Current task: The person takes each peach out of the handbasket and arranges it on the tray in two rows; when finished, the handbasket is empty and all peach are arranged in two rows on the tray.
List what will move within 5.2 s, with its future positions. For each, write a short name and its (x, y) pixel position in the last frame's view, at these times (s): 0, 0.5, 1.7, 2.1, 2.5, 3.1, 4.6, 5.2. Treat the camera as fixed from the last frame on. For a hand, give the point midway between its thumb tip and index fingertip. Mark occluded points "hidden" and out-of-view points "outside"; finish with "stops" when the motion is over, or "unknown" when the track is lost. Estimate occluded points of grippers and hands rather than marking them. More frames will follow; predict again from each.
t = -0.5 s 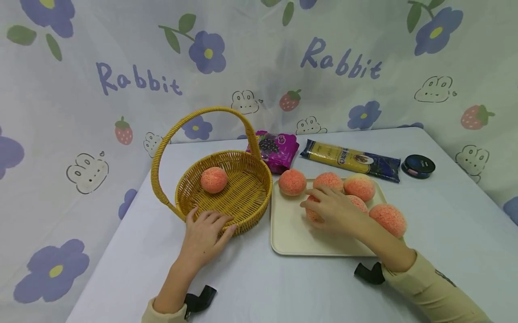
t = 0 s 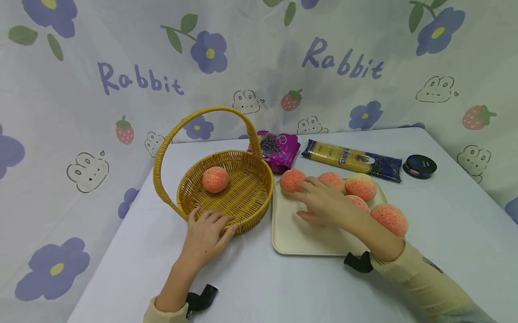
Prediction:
pink-orange peach: (215, 179) (215, 179) (215, 179) (213, 180) (213, 179) (214, 178) (230, 180) (246, 182)
right hand: (289, 207) (261, 198) (214, 184) (209, 187) (205, 191) (205, 193) (218, 190) (236, 190)

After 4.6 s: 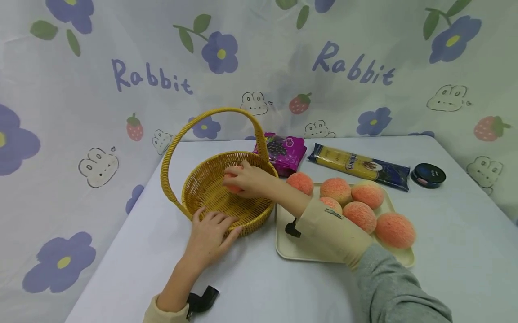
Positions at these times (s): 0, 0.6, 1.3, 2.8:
pink-orange peach: (236, 180) (252, 183) (296, 190) hidden
right hand: (223, 190) (242, 191) (285, 198) unknown

